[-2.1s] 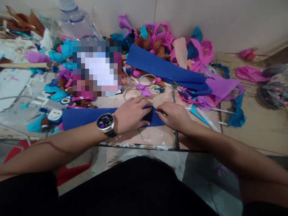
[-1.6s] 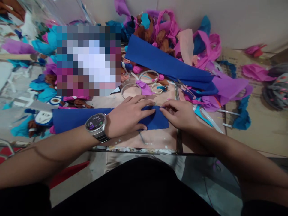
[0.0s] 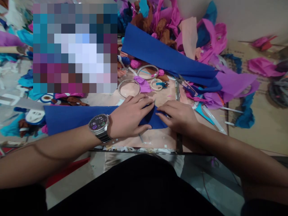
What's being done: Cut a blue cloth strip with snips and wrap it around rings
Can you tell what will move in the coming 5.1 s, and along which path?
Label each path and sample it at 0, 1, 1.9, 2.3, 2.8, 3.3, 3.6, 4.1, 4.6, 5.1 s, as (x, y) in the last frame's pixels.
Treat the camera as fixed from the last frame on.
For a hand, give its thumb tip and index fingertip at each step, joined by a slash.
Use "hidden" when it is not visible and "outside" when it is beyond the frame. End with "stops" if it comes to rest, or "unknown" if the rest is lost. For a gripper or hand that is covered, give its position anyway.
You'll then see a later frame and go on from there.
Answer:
right hand: (158, 113)/(157, 111) (164, 114)/(158, 112) (162, 112)/(159, 112) (162, 111)/(158, 110) (163, 113)/(158, 113) (165, 114)/(158, 113) (167, 113)/(158, 113) (167, 114)/(158, 113) (169, 113)/(159, 114) (171, 114)/(164, 119)

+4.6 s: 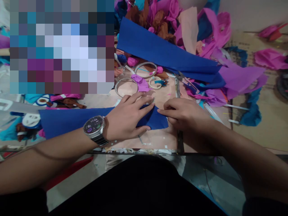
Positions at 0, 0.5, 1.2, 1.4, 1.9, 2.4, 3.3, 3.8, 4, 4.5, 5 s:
left hand: (150, 127)/(157, 106) (150, 128)/(157, 106) (149, 127)/(157, 105) (149, 127)/(157, 105) (151, 121)/(157, 103) (150, 116)/(155, 106) (148, 119)/(157, 107) (149, 119)/(156, 113) (149, 119)/(156, 110) (149, 120)/(157, 113) (149, 120)/(157, 110)
right hand: (168, 113)/(159, 113) (171, 114)/(164, 119) (174, 112)/(164, 117) (173, 112)/(163, 116) (165, 111)/(158, 110) (158, 113)/(157, 111) (159, 113)/(161, 113) (159, 113)/(158, 113) (160, 112)/(157, 111) (161, 112)/(157, 110) (161, 112)/(157, 113)

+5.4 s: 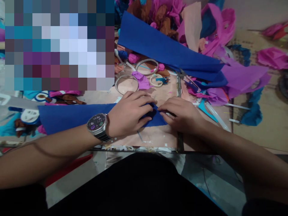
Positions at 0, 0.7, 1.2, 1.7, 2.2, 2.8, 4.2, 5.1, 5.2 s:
right hand: (162, 112)/(157, 112) (161, 115)/(156, 114) (161, 115)/(156, 115) (160, 117)/(156, 115) (167, 112)/(157, 112) (168, 116)/(156, 118) (166, 114)/(156, 116) (169, 115)/(162, 121) (170, 115)/(165, 122)

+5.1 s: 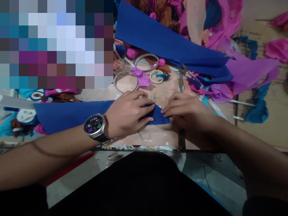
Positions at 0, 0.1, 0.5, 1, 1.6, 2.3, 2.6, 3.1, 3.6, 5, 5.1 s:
long blue cloth strip: (98, 107) (98, 107) (98, 107) (98, 107) (98, 106) (97, 106) (97, 105) (96, 106) (88, 110) (109, 117) (110, 117)
left hand: (152, 118)/(154, 109) (153, 118)/(155, 108) (153, 118)/(155, 109) (152, 115)/(154, 106) (148, 110)/(154, 100) (146, 101)/(151, 101) (148, 100)/(151, 100) (147, 98)/(151, 98) (151, 100)/(155, 94) (145, 84)/(143, 83) (145, 87)/(144, 85)
right hand: (171, 113)/(163, 120) (171, 113)/(165, 121) (175, 108)/(166, 115) (172, 114)/(170, 122) (165, 109)/(159, 107) (161, 113)/(154, 108) (161, 114)/(154, 109) (159, 113)/(158, 110) (161, 109)/(161, 110) (151, 87)/(152, 75) (152, 89)/(152, 80)

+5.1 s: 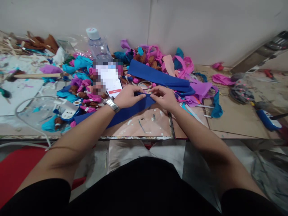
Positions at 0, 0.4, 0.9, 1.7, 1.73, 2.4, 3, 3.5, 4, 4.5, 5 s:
left hand: (146, 95)/(145, 95) (146, 97)/(146, 98) (147, 98)/(146, 99) (145, 96)/(144, 97) (145, 95)/(144, 97) (141, 91)/(141, 92) (146, 96)/(148, 94) stops
right hand: (149, 95)/(149, 92) (149, 101)/(147, 93) (149, 99)/(147, 95) (149, 97)/(148, 97) (149, 97)/(148, 97) (150, 95)/(149, 95) (149, 97)/(148, 97) (149, 97)/(148, 97) (148, 98)/(147, 98) (149, 101)/(145, 95) (149, 99)/(145, 95)

